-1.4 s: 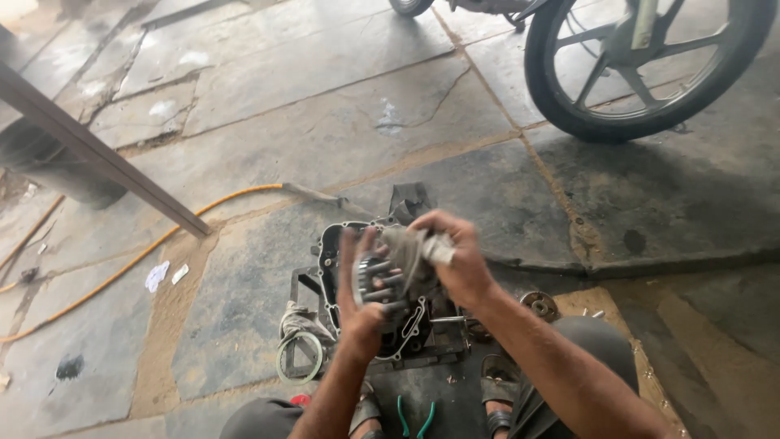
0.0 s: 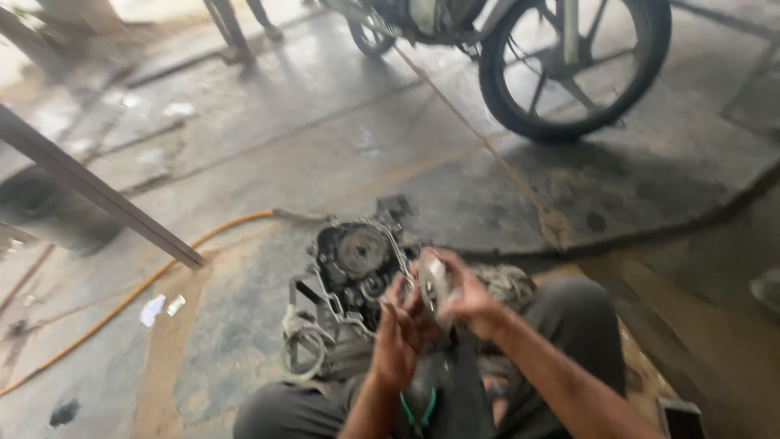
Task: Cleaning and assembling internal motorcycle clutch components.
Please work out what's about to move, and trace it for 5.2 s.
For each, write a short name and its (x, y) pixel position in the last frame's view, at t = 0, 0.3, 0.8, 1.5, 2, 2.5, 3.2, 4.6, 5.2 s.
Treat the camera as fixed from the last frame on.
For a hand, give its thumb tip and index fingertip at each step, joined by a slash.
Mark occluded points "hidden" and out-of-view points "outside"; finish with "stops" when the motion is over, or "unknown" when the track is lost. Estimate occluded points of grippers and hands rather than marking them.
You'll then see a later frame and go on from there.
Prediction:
silver clutch pressure plate: (433, 285) (499, 256) (528, 249) (637, 218) (614, 220) (615, 210) (565, 234) (615, 313) (568, 369)
grey cleaning rag: (505, 284) (505, 284) (505, 284) (505, 284) (505, 284) (514, 283) (580, 228) (437, 334) hidden
left hand: (378, 298)/(405, 278) (393, 316)/(396, 298) (462, 369)/(452, 346) (489, 365)/(475, 353) (528, 312)/(511, 293) (520, 295)/(516, 290) (582, 238)/(568, 217) (428, 319)/(430, 317) (425, 377)/(417, 368)
right hand: (445, 314)/(420, 258) (550, 233)/(472, 221) (585, 236)/(503, 216) (701, 253)/(634, 214) (659, 253)/(627, 235) (686, 239)/(632, 216) (610, 212)/(554, 195) (613, 299)/(606, 299) (556, 368)/(589, 363)

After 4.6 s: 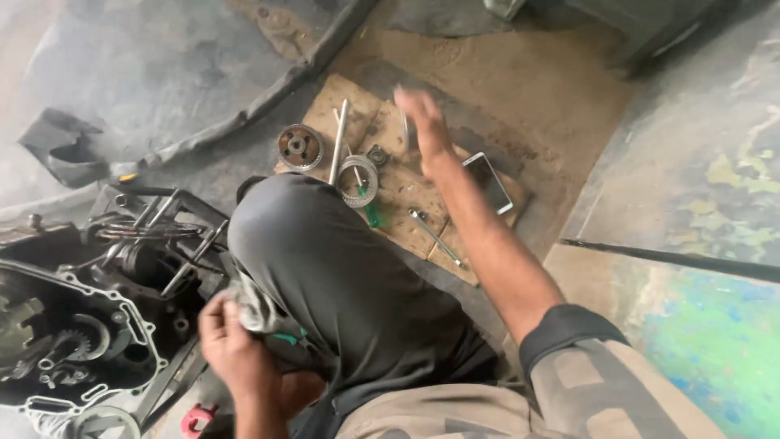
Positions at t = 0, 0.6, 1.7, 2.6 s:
silver clutch pressure plate: (407, 129) (405, 196) (403, 184) (403, 184)
left hand: (227, 303)/(229, 295) (294, 311)/(283, 305) (315, 302)/(318, 302) (330, 320)/(320, 306)
right hand: (398, 107)/(394, 104) (397, 195)/(418, 167) (468, 160)/(492, 135) (467, 195)/(490, 155)

